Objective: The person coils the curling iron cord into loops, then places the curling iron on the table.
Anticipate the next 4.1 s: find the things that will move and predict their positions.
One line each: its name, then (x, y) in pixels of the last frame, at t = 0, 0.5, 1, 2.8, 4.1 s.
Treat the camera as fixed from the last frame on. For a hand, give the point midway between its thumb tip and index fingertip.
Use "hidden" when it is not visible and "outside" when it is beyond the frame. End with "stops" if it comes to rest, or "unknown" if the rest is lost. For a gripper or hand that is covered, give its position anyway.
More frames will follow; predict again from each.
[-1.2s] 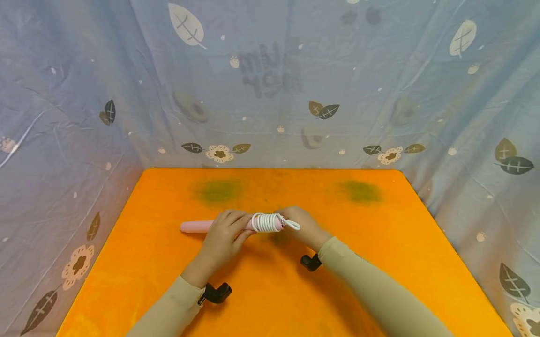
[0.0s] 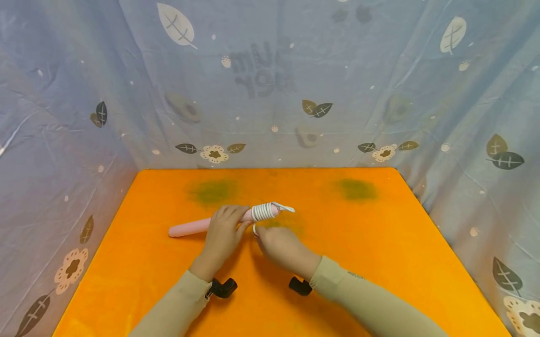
right hand: (259, 236) (261, 224) (270, 223) (257, 233) (274, 232)

